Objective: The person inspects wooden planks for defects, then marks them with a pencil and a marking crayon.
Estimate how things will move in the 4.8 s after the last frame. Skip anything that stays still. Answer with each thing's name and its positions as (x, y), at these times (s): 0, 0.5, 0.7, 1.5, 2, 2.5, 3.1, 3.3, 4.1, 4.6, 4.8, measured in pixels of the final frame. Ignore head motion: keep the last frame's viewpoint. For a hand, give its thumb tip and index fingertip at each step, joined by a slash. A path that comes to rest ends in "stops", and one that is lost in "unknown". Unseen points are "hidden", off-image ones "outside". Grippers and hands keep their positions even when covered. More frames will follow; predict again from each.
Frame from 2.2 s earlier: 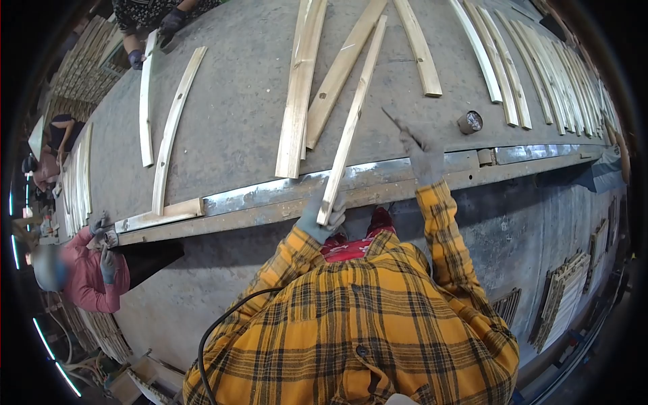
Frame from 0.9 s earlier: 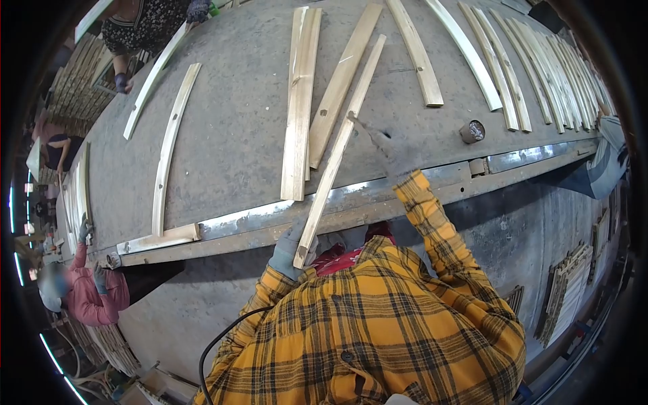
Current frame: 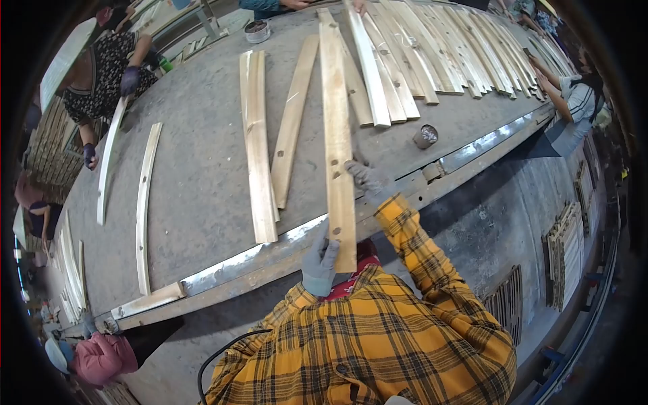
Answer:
knotted wooden plank: (337, 137) (467, 72) (465, 57) (466, 70) stops
knotted wooden plank: (294, 116) (294, 116) (294, 116) (294, 116) (286, 111) (281, 149) (286, 158) (288, 162) (286, 161) (283, 162) (287, 159)
thin dark marking tool: (359, 159) (480, 68) (445, 66) (467, 114) (377, 132) (351, 147) (317, 182) (349, 150) (400, 136) (291, 170) (297, 166)
left hand: (337, 241)/(323, 222) (349, 116)/(337, 110) (363, 103)/(349, 99) (386, 94)/(367, 91) (287, 182)/(263, 165) (257, 216)/(283, 214) (260, 231)/(279, 229) (264, 237)/(286, 237) (281, 244)/(279, 229) (260, 245)/(274, 231) (263, 239)/(275, 237)
right hand: (350, 167)/(349, 166) (479, 76)/(481, 72) (444, 72)/(444, 70) (460, 128)/(464, 112) (380, 151)/(374, 125) (345, 159)/(347, 140) (324, 189)/(319, 184) (363, 158)/(357, 148) (402, 140)/(397, 137) (305, 181)/(294, 171) (319, 174)/(306, 167)

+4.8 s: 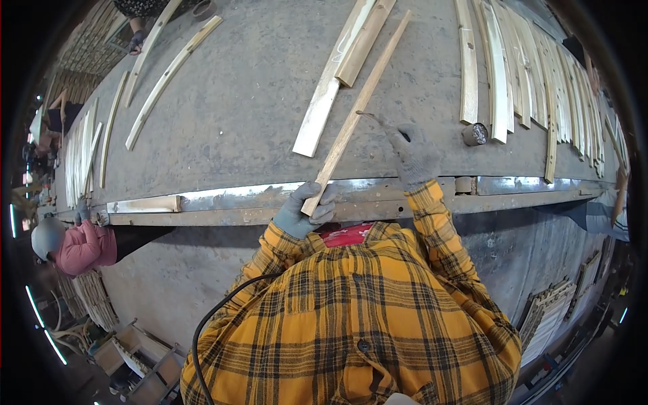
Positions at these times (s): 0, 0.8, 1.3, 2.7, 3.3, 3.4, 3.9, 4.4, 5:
knotted wooden plank: (359, 107) (357, 110) (359, 110) (369, 118) (381, 121) (380, 121) (376, 124) (375, 120) (394, 112)
thin dark marking tool: (377, 120) (355, 152) (366, 176) (353, 158) (367, 164) (370, 165) (376, 142) (387, 156) (387, 162)
left hand: (315, 183)/(327, 185) (315, 165)/(335, 167) (314, 157)/(329, 172) (311, 188)/(308, 164) (321, 188)/(320, 164) (319, 188)/(318, 165) (319, 192)/(313, 172) (320, 184)/(315, 168) (328, 137)/(342, 150)
right hand: (396, 139)/(386, 126) (377, 174)/(367, 158) (368, 185)/(360, 167) (367, 177)/(362, 158) (379, 183)/(374, 166) (381, 181)/(379, 165) (384, 156)/(383, 145) (398, 167)/(396, 150) (392, 175)/(394, 164)

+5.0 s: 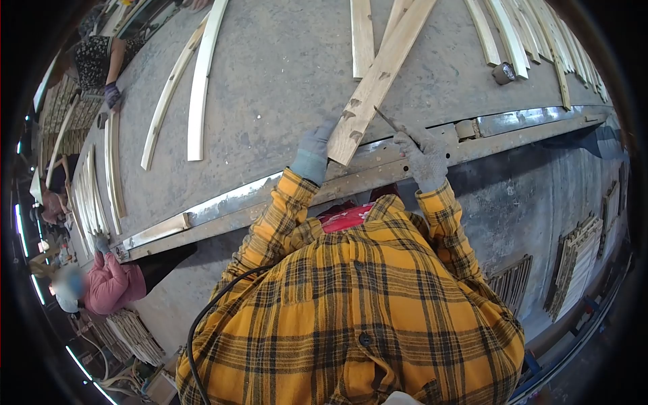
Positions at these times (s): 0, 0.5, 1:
knotted wooden plank: (385, 69) (390, 66) (481, 40)
thin dark marking tool: (391, 123) (399, 90) hidden
left hand: (319, 111)/(339, 122) (359, 146)/(380, 145) (374, 76)/(370, 82)
right hand: (399, 135)/(399, 123) (387, 93)/(383, 90) (490, 95)/(500, 81)

